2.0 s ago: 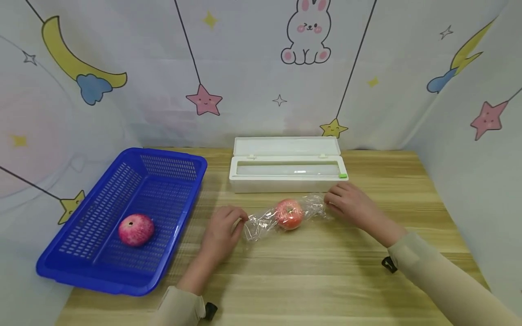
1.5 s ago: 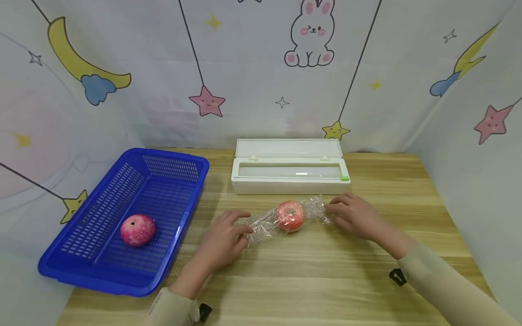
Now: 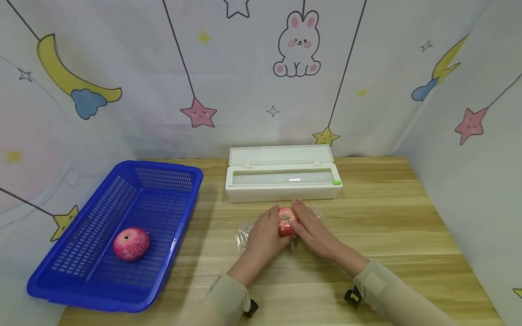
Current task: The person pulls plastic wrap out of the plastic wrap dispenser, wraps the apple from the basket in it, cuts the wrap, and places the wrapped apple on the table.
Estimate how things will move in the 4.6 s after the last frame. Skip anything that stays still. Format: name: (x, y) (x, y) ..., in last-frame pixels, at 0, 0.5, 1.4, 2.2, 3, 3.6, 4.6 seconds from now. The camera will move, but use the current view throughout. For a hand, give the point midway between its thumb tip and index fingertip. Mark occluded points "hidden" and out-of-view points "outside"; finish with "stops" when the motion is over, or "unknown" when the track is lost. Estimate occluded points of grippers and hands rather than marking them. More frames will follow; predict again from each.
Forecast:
orange-red apple in plastic wrap: (286, 221) (287, 209) (290, 200) (292, 203) (286, 207) (290, 208) (290, 200)
left hand: (282, 219) (282, 208) (284, 200) (287, 201) (281, 208) (281, 205) (270, 197)
right hand: (288, 210) (291, 198) (302, 189) (303, 189) (294, 194) (293, 200) (294, 194)

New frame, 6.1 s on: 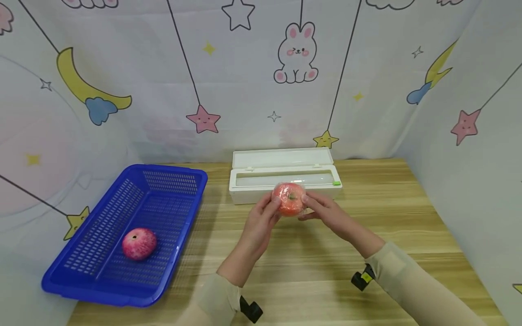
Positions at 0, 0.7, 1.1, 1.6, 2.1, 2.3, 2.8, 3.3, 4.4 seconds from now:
orange-red apple in plastic wrap: (290, 199) (285, 205) (283, 208) (282, 213) (281, 219) (279, 219) (274, 222) (247, 223) (223, 226)
left hand: (274, 193) (271, 199) (266, 198) (268, 202) (269, 207) (266, 208) (262, 210) (232, 217) (208, 223)
right hand: (293, 194) (283, 203) (282, 207) (280, 212) (279, 217) (277, 218) (271, 221) (246, 222) (221, 223)

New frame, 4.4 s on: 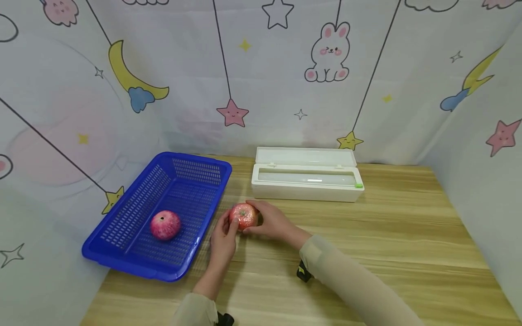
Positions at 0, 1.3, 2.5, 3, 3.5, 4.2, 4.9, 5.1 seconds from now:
left hand: (229, 213) (250, 211) (275, 182) (272, 183) (269, 185) stops
right hand: (241, 214) (273, 210) (333, 189) stops

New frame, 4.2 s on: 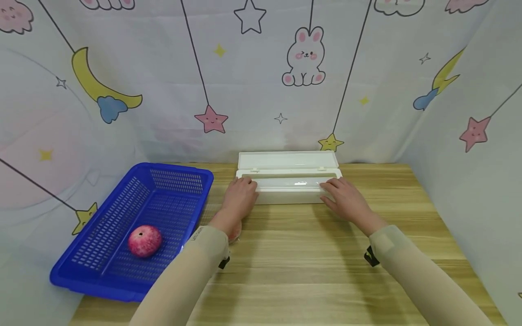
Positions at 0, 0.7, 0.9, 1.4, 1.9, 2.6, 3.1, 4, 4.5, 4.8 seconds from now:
clear plastic wrap sheet: hidden (288, 185) (288, 185) (289, 184) (288, 178) (289, 176) (290, 174) (292, 162) (293, 155) (293, 148)
left hand: (252, 190) (252, 191) (251, 192) (252, 190) (253, 186) (252, 175) (252, 170) (248, 151) (244, 135) (241, 120)
right hand: (316, 191) (315, 189) (315, 188) (316, 185) (315, 174) (315, 175) (319, 173) (331, 152) (341, 129) (346, 115)

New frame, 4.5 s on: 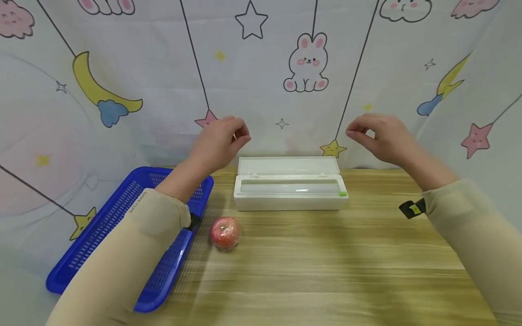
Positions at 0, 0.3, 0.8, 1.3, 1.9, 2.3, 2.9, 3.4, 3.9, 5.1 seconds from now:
clear plastic wrap sheet: (294, 162) (294, 155) (296, 149) (296, 150) (297, 179) (299, 216) (297, 251) (296, 254) (294, 254) (293, 260)
left hand: (244, 141) (241, 127) (237, 114) (235, 118) (232, 170) (237, 239) (249, 303) (251, 311) (248, 312) (248, 289)
right hand: (343, 136) (349, 122) (359, 111) (367, 116) (379, 179) (380, 242) (352, 295) (342, 308) (338, 309) (331, 282)

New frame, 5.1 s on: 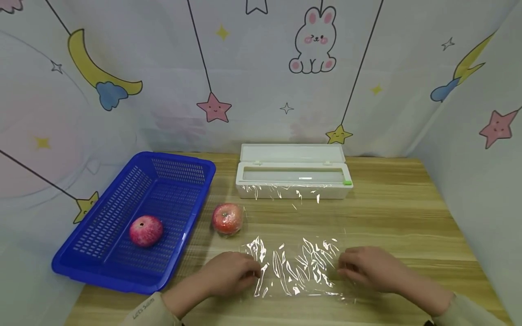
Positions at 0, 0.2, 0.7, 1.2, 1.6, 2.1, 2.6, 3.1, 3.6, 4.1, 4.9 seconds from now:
pinkish-red apple: (146, 231) (146, 231) (146, 231) (146, 231) (146, 231) (146, 231) (142, 233) (144, 232) (147, 210) (188, 203) (254, 206)
left hand: (251, 276) (251, 266) (237, 230) (189, 208) (156, 209) (147, 223) (146, 228) (148, 229) (153, 208) (192, 197) (252, 203)
right hand: (333, 270) (328, 257) (313, 225) (305, 223) (302, 227) (300, 230) (302, 232) (302, 233) (300, 235) (295, 230) (277, 208)

